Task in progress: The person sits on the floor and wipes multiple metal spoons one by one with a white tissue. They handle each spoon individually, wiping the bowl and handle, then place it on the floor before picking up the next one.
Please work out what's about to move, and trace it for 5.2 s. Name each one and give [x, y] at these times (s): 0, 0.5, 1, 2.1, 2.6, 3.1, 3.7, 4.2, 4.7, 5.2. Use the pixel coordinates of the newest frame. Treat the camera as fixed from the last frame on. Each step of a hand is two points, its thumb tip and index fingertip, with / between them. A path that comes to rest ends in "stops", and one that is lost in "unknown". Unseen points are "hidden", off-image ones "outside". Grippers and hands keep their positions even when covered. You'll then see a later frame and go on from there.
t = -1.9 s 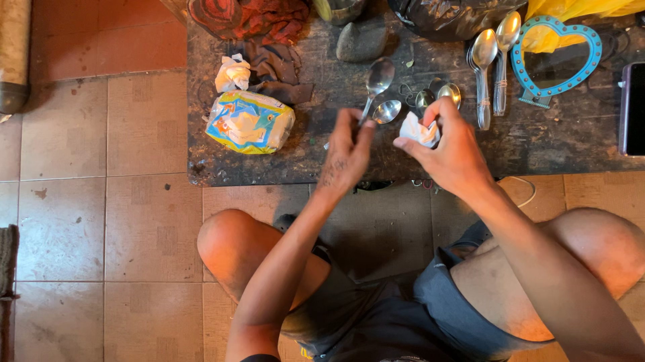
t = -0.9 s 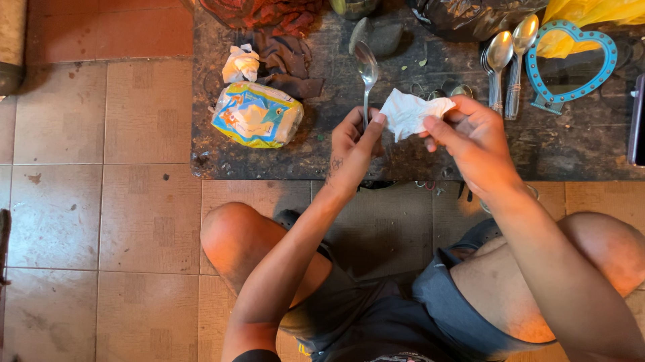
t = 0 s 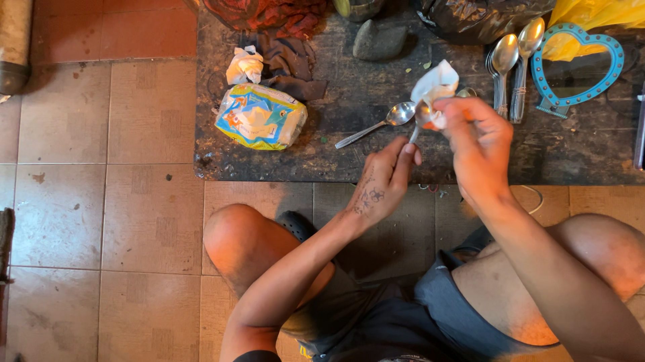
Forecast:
white tissue: [436, 88] [450, 107] [433, 155] [435, 168] [507, 77] [473, 81] [463, 96] [422, 150] [411, 161] [415, 172]
metal spoon: [415, 135] [422, 145] [404, 165] [414, 174] [448, 121] [457, 101] [455, 97] [411, 136] [385, 130] [379, 132]
left hand: [411, 147]/[416, 160] [418, 155]/[418, 172] [396, 176]/[387, 181] [403, 186]/[394, 188] [437, 135]/[436, 133] [438, 125]/[444, 119] [428, 144]/[425, 108] [406, 109]/[420, 108] [366, 91]/[382, 97] [351, 87]/[371, 89]
right hand: [452, 106]/[441, 106] [442, 108]/[431, 114] [441, 154]/[432, 145] [446, 166]/[438, 160] [515, 73]/[495, 84] [473, 80]/[443, 104] [457, 95]/[434, 120] [417, 147]/[417, 172] [403, 160]/[412, 186] [410, 173]/[420, 199]

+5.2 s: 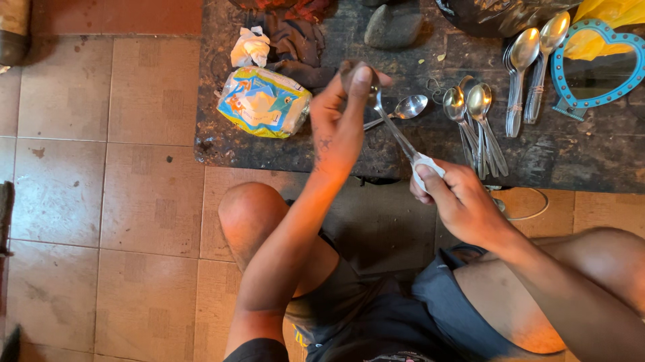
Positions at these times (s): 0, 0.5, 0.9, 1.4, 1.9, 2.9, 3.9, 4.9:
white tissue: [426, 168] [511, 158] [496, 164] [499, 137] [490, 129] [488, 132] [520, 123] [481, 127]
metal spoon: [391, 125] [494, 121] [478, 128] [471, 125] stops
metal spoon: [386, 118] [386, 118] [387, 116] [395, 106] [444, 148] [449, 156] [459, 152] [454, 159]
left hand: [365, 75]/[385, 78] [383, 131]/[379, 111] [365, 129]/[371, 118] [383, 118]/[379, 112] [435, 158]/[433, 146] [437, 167]/[442, 163] [439, 167]/[447, 170] [447, 170]/[454, 175]
right hand: [421, 168]/[429, 196] [508, 157]/[505, 179] [495, 161]/[497, 176] [499, 138]/[502, 141] [503, 141]/[465, 135] [503, 134]/[469, 127] [544, 120]/[509, 84] [476, 125]/[447, 141]

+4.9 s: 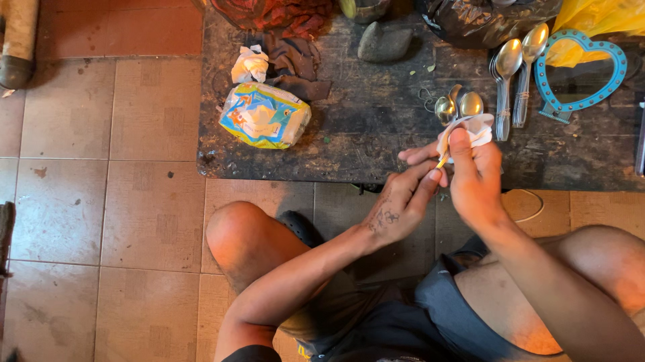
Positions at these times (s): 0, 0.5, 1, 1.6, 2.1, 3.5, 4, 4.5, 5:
white tissue: [467, 133] [473, 144] [438, 192] [424, 187] [502, 97] [442, 119] [521, 68] [470, 87] [505, 64]
metal spoon: [441, 163] [431, 170] [409, 194] [398, 183] [448, 115] [418, 133] [462, 109] [466, 88] [457, 110]
left hand: [436, 174]/[443, 179] [426, 181]/[426, 186] [383, 208]/[384, 206] [384, 200]/[391, 195] [421, 134]/[421, 130] [408, 143]/[406, 142] [451, 121]/[463, 128] [451, 117]/[464, 112] [448, 126]/[456, 129]
right hand: [462, 131]/[436, 147] [460, 144]/[458, 147] [441, 193]/[449, 187] [445, 194]/[423, 178] [508, 80]/[490, 81] [467, 124]/[461, 109] [536, 71]/[486, 75] [478, 92]/[454, 109] [508, 68]/[478, 74]

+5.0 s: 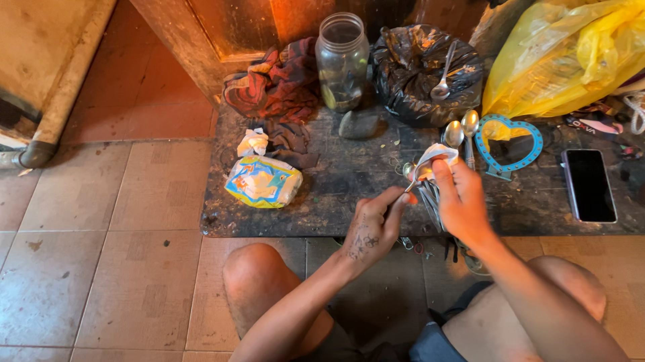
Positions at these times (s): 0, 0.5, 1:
white tissue: [436, 159] [412, 200] [393, 220]
metal spoon: [410, 187] [394, 210] [379, 223]
left hand: [406, 198]/[412, 200] [381, 220]/[378, 221] [371, 226]/[382, 222]
right hand: [438, 161]/[422, 166] [427, 199]/[420, 189] [411, 218]/[400, 208]

